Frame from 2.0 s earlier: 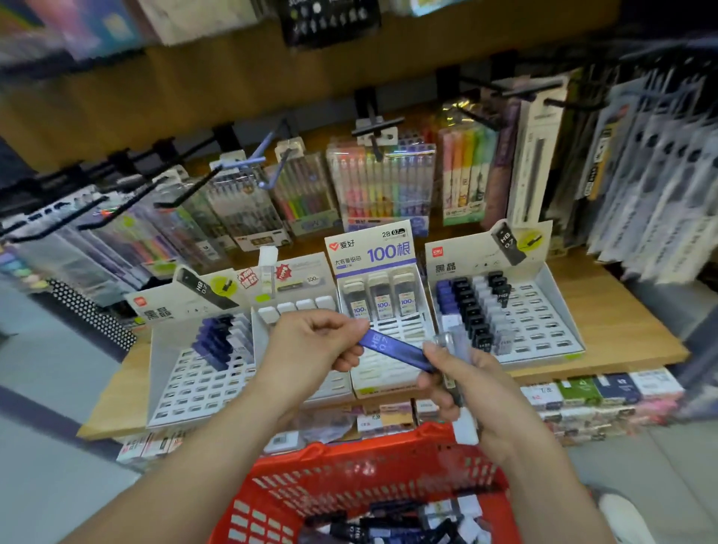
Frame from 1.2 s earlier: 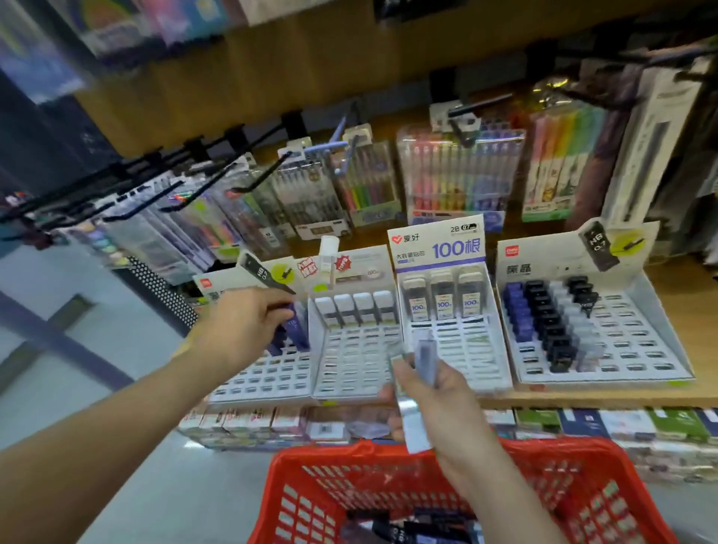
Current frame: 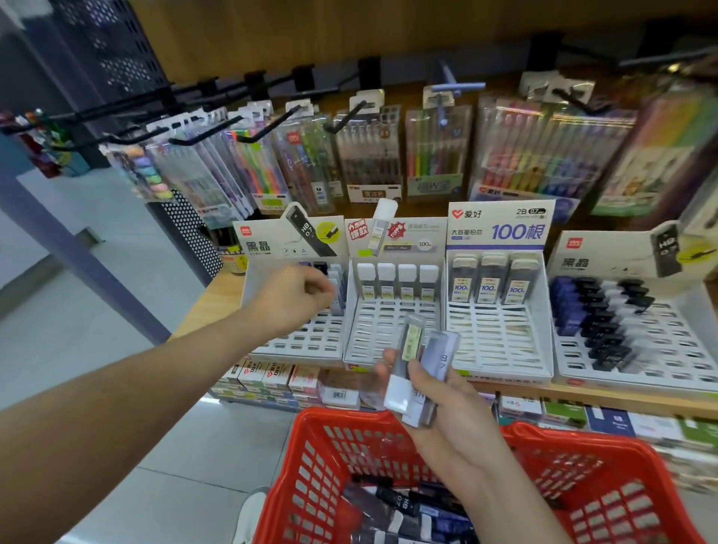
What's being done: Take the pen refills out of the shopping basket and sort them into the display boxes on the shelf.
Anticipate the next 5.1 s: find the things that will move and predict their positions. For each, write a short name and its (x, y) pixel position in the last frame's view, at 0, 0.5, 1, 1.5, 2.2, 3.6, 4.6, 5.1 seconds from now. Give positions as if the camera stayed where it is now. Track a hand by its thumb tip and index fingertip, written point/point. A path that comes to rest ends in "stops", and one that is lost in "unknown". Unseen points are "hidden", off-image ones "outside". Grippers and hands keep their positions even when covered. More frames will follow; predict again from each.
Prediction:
clear lead case with white cap: (406, 363) (416, 355) (418, 334) (409, 282) stops
pale translucent HB lead case: (435, 370) (500, 353) (482, 360) (514, 354) (507, 357) (650, 365) (652, 313) (674, 311)
pale translucent HB lead case: (426, 384) (485, 362) (471, 378) (496, 371) (486, 364) outside outside outside
left hand: (332, 294)/(333, 303) (398, 344)/(412, 343) (396, 301)/(394, 301) (400, 262)/(406, 261) (408, 271)/(406, 257) (622, 326)/(626, 334) (641, 299)/(657, 290) (673, 281)/(689, 277)
right hand: (405, 363)/(395, 345) (459, 344)/(453, 335) (455, 347)/(441, 358) (484, 357)/(469, 343) (478, 357)/(464, 346) outside/(689, 412) outside outside

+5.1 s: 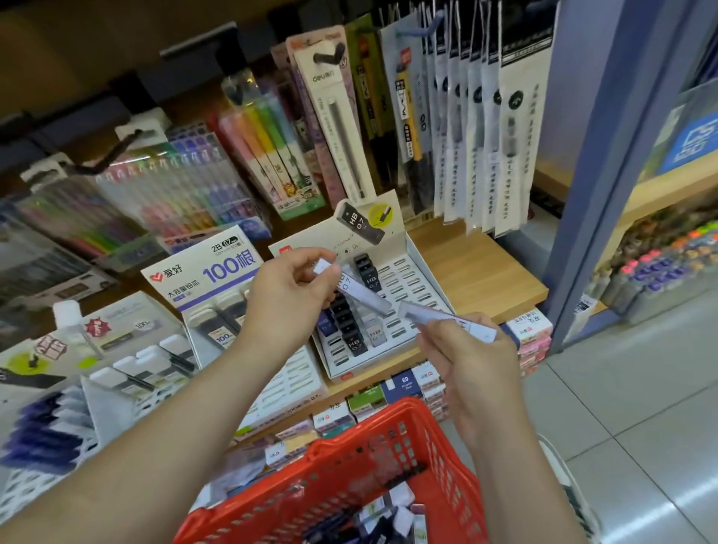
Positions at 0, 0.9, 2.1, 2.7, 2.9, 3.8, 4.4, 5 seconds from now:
pale translucent HB lead case: (353, 288) (289, 336) (73, 453) (79, 440) stops
pale translucent HB lead case: (447, 322) (307, 322) (149, 485) (138, 489) (140, 484) (19, 469) (58, 469) (73, 461)
left hand: (339, 263)/(342, 258) (260, 312)/(267, 300) (9, 475)/(42, 453) (39, 437)/(59, 426) (37, 435)/(57, 426) outside/(4, 456) (38, 461)/(53, 446) (40, 451)/(56, 422)
right hand: (425, 323)/(435, 320) (288, 325)/(267, 338) (132, 496)/(117, 506) (118, 499)/(111, 503) (122, 496)/(115, 500) (193, 497)/(182, 439) (222, 503)/(197, 441) (225, 498)/(198, 454)

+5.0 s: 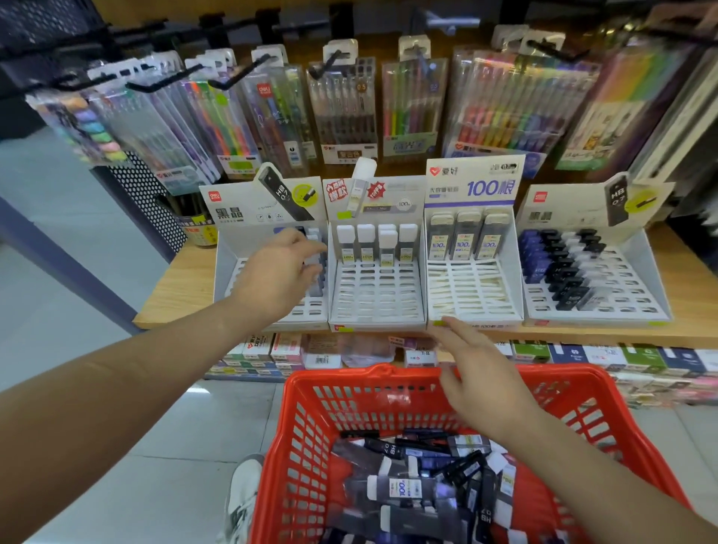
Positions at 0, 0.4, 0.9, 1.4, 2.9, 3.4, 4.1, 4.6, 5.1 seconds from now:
black HB lead case: hidden hidden hidden hidden (477, 409) (460, 421) (451, 403) (489, 370) (558, 341)
wide clear lead case labeled 100: hidden hidden hidden hidden (517, 422) (509, 431) (489, 444) (539, 427) (624, 390)
clear lead case with white cap: hidden hidden hidden hidden (546, 542) (531, 503) (528, 535) (562, 516) (656, 467)
bunch of black lead cases: hidden hidden hidden hidden (549, 436) (556, 412) (522, 410) (571, 392) (661, 354)
left hand: (315, 262)/(323, 248) (403, 506)/(391, 487) (388, 508)/(397, 469) (399, 465)/(402, 444) (496, 391)/(502, 415) (462, 385)/(479, 405) (433, 365)/(479, 364) (501, 354)/(485, 336) (546, 317)/(552, 304)
right hand: (443, 362)/(422, 321) (493, 496)/(483, 444) (502, 511)/(457, 456) (500, 490)/(489, 457) (499, 438)/(491, 445) (502, 414)/(495, 407) (468, 422)/(463, 405) (513, 413)/(507, 395) (612, 365)/(576, 342)

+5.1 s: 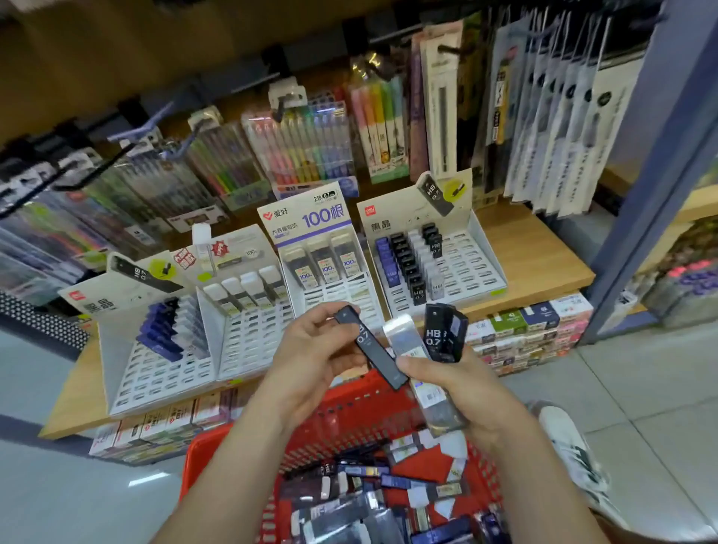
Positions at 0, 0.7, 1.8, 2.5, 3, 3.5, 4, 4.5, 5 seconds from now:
black HB lead case: (371, 347) (356, 253) (142, 334) (166, 328) hidden hidden hidden hidden hidden
wide clear lead case labeled 100: (422, 376) (483, 319) (230, 362) (250, 349) (241, 345) (217, 324) (213, 301) (278, 264) (297, 269)
clear lead case with white cap: (450, 437) (469, 364) (256, 408) (268, 401) (257, 396) (269, 387) (302, 372) (364, 363) (372, 362)
blue lead refill case: hidden hidden hidden hidden hidden (253, 340) (292, 330) (352, 319) (361, 319)
bunch of black lead cases: (444, 334) (512, 294) (237, 330) (260, 321) (255, 317) (264, 310) (317, 312) (369, 295) (379, 295)
left hand: (358, 328)/(359, 315) (346, 222)/(353, 218) (126, 320)/(137, 317) (155, 315)/(168, 303) (167, 292)/(180, 291) (200, 295)/(198, 293) (191, 283)/(196, 280) (270, 249)/(276, 239) (294, 261)/(300, 250)
right hand: (391, 362)/(394, 341) (471, 286)/(460, 298) (181, 345)/(217, 352) (201, 331)/(259, 342) (215, 333)/(227, 343) (225, 334)/(232, 344) (279, 311)/(279, 325) (336, 316)/(337, 316) (346, 315)/(345, 314)

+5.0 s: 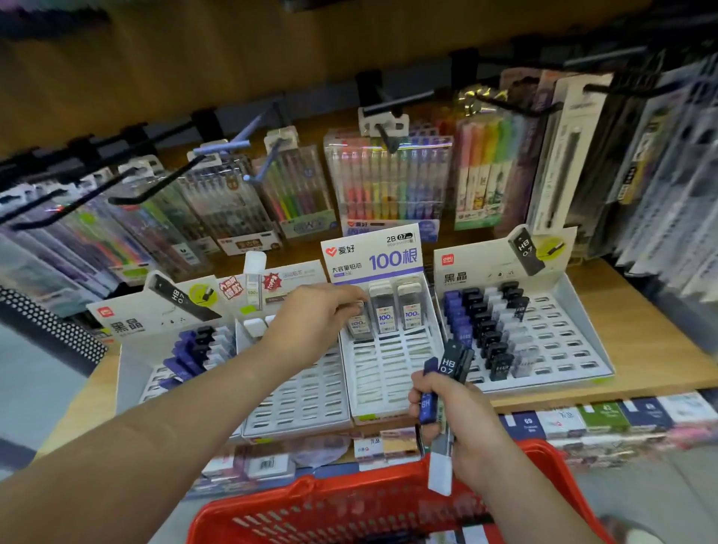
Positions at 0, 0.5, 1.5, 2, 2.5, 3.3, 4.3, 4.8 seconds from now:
clear lead case with white cap: (441, 452) (440, 451) (430, 420) (366, 399) (349, 402) (373, 319) (281, 331) (319, 332)
black HB lead case: hidden hidden hidden hidden hidden hidden (425, 473) (410, 476)
blue lead refill case: (429, 391) (428, 392) (427, 362) (458, 344) (401, 390) (476, 389) (390, 411) (376, 413)
bunch of black lead cases: (454, 365) (454, 365) (467, 351) (492, 312) (401, 356) (491, 363) (397, 382) (386, 387)
left hand: (355, 308)/(363, 295) (361, 308)/(370, 291) (395, 333)/(394, 341) (351, 406)/(368, 385) (329, 405)/(349, 376) (370, 305)/(369, 297) (274, 323)/(281, 316) (311, 325)/(320, 311)
right hand: (411, 383)/(409, 380) (411, 382)/(407, 379) (413, 342)/(406, 354) (438, 317)/(443, 321) (366, 399)/(367, 384) (457, 386)/(457, 383) (371, 393)/(364, 388) (364, 408)/(352, 398)

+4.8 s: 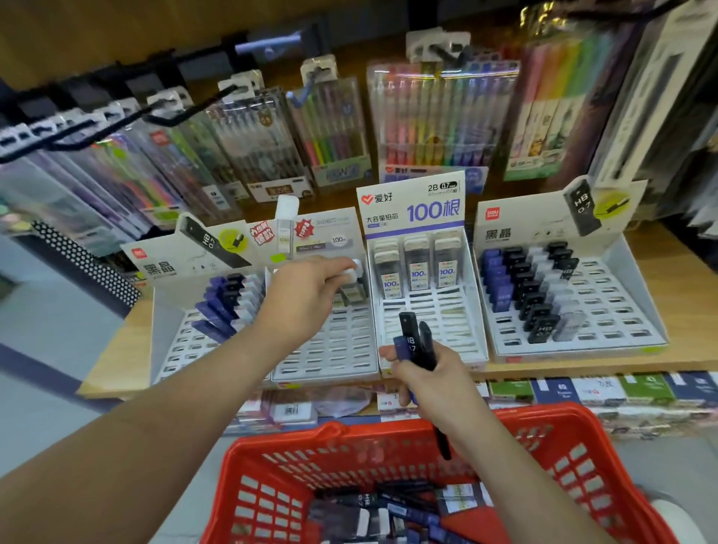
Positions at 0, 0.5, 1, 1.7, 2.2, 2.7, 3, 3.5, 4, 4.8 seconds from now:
black HB lead case: (440, 428) (437, 426) (421, 366) (387, 331) (523, 374) (362, 292) (200, 302) (213, 315) (225, 321) (180, 318)
blue lead refill case: (407, 367) (414, 365) (425, 323) (444, 323) (539, 316) (482, 318) (372, 320) (301, 353) (302, 361) (298, 336)
bunch of black lead cases: (418, 342) (429, 336) (468, 307) (470, 297) (568, 295) (504, 301) (403, 310) (326, 339) (330, 345) (339, 313)
left hand: (343, 275)/(352, 262) (341, 269)/(345, 272) (418, 392)/(395, 377) (358, 331)/(358, 325) (505, 304)/(508, 301) (324, 259)/(335, 249) (153, 287)/(164, 284) (209, 295)/(215, 290) (209, 306)/(234, 293) (297, 316)/(296, 325)
right hand: (395, 361)/(382, 351) (394, 354)/(391, 352) (409, 296)/(407, 310) (398, 323)/(409, 323) (494, 318)/(497, 319) (461, 310)/(452, 301) (363, 309)/(356, 320) (301, 359)/(299, 373) (302, 380)/(296, 383) (290, 343)/(302, 343)

